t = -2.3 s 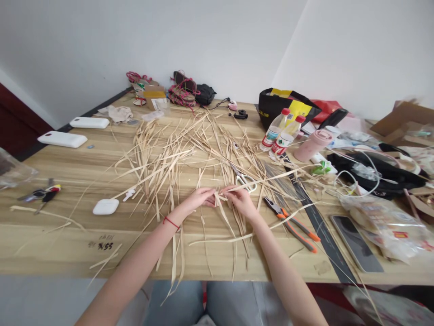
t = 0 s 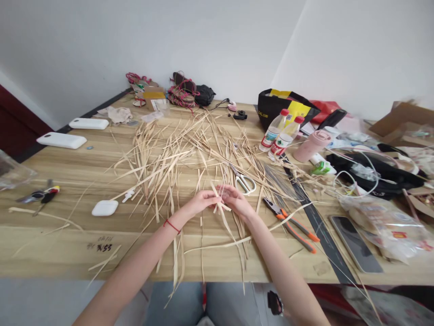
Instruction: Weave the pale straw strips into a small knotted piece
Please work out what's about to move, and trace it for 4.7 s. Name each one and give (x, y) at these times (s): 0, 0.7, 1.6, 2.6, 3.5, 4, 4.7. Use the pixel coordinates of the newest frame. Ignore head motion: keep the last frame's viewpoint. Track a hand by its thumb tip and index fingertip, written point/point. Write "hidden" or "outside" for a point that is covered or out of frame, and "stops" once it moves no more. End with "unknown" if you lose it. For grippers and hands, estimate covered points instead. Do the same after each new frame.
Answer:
knotted piece of pale straw strips: (219, 200) (219, 196) (217, 194) (214, 189) stops
left hand: (222, 200)/(224, 204) (221, 195)/(226, 194) (219, 196)/(222, 192) (216, 191)/(220, 184) stops
right hand: (223, 199)/(220, 188) (227, 194)/(228, 194) (266, 188)/(259, 195) (255, 182)/(261, 193) (246, 184)/(247, 186) (244, 188)/(243, 189) (252, 182)/(252, 185)

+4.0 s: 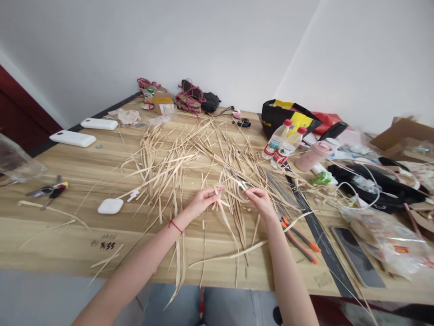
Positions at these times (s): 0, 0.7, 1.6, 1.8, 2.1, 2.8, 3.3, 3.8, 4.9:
knotted piece of pale straw strips: (219, 194) (218, 193) (215, 191) (215, 192) (216, 195) (222, 202) (221, 198) (221, 201) (215, 193)
left hand: (221, 196)/(226, 188) (220, 196)/(225, 188) (218, 194)/(222, 185) (219, 195)/(223, 187) (220, 198)/(218, 185) (225, 207)/(228, 201) (225, 205)/(228, 199) (225, 205)/(228, 195) (217, 192)/(221, 189)
right hand: (247, 193)/(246, 194) (255, 188)/(255, 191) (260, 190)/(259, 196) (252, 192)/(253, 197) (241, 199)/(240, 203) (226, 200)/(226, 203) (228, 197)/(232, 196) (225, 200)/(228, 197) (220, 199)/(217, 193)

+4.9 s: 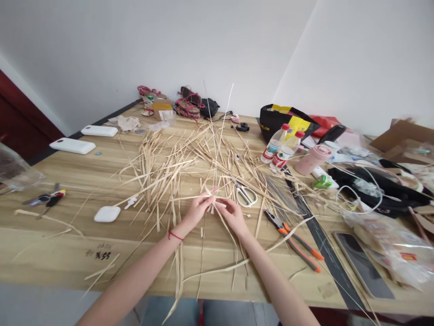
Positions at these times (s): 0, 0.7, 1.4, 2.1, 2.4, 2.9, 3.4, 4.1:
knotted piece of pale straw strips: (214, 199) (217, 201) (230, 196) (235, 192) (239, 191) (224, 200) (221, 202) (223, 198)
left hand: (215, 198)/(220, 195) (215, 199)/(222, 194) (203, 190)/(196, 198) (219, 207)/(212, 216) (211, 203)/(202, 209) (222, 205)/(220, 202) (219, 205)/(221, 193) (217, 208)/(223, 198)
right hand: (218, 205)/(215, 199) (221, 205)/(219, 203) (231, 197)/(231, 195) (236, 195)/(235, 194) (242, 194)/(241, 192) (227, 200)/(226, 199) (225, 201)/(225, 200) (225, 201)/(227, 194)

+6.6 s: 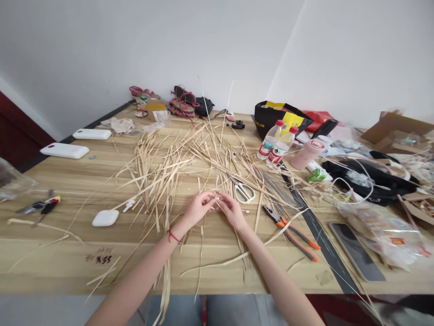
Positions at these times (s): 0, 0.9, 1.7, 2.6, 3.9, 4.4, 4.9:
knotted piece of pale straw strips: (217, 198) (211, 192) (215, 192) (207, 195) (214, 192) (215, 189) (211, 191)
left hand: (216, 200)/(217, 199) (209, 192)/(212, 190) (210, 194)/(211, 192) (208, 194)/(198, 190) (202, 190)/(201, 185) (202, 186)/(198, 184) (206, 191)/(204, 191)
right hand: (219, 202)/(216, 193) (214, 193)/(211, 200) (218, 192)/(215, 198) (211, 200)/(209, 205) (217, 195)/(212, 201) (218, 193)/(215, 200) (214, 197)/(211, 202)

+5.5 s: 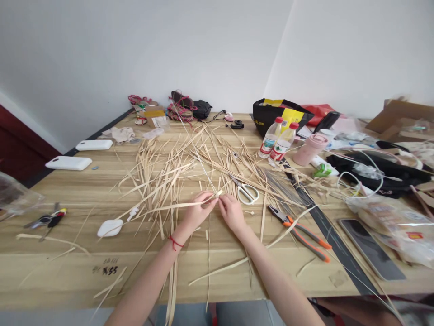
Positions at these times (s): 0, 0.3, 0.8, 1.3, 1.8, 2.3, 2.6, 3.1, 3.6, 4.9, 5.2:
knotted piece of pale straw strips: (218, 194) (217, 195) (215, 195) (214, 196) (216, 196) (219, 189) (224, 186) (225, 186) (233, 185) (221, 191) (218, 193)
left hand: (218, 201)/(218, 198) (217, 202)/(217, 201) (212, 202)/(212, 202) (211, 200)/(208, 198) (212, 202)/(213, 199) (190, 189)/(192, 188) (164, 181)/(164, 182) (159, 180)/(167, 174) (158, 183)/(161, 186) (204, 196)/(204, 200) (207, 198)/(207, 201)
right hand: (220, 201)/(215, 201) (218, 202)/(216, 205) (217, 202)/(216, 205) (218, 201)/(217, 205) (219, 201)/(216, 203) (222, 196)/(219, 202) (227, 191)/(223, 196) (226, 192)/(223, 197) (235, 188)/(232, 192) (225, 195)/(222, 201) (221, 198)/(217, 201)

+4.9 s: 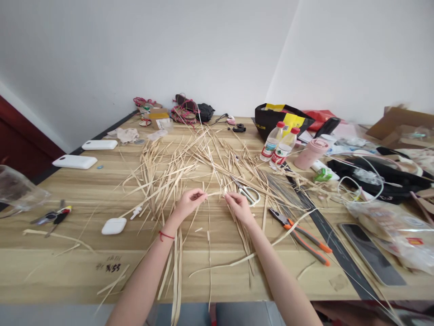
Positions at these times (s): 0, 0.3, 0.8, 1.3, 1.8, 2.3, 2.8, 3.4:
knotted piece of pale straw strips: (224, 192) (220, 194) (221, 194) (215, 197) (215, 199) (220, 198) (228, 188) (227, 189)
left hand: (207, 197)/(207, 201) (210, 198)/(209, 202) (206, 196)/(204, 201) (211, 197)/(209, 193) (214, 202)/(217, 192) (227, 215)/(233, 215) (229, 243)/(223, 253) (222, 201)/(222, 205)
right hand: (227, 197)/(224, 202) (223, 199)/(220, 202) (224, 198)/(221, 202) (219, 204)/(216, 206) (217, 205)/(216, 208) (223, 201)/(220, 205) (230, 195)/(225, 197) (228, 195)/(224, 195)

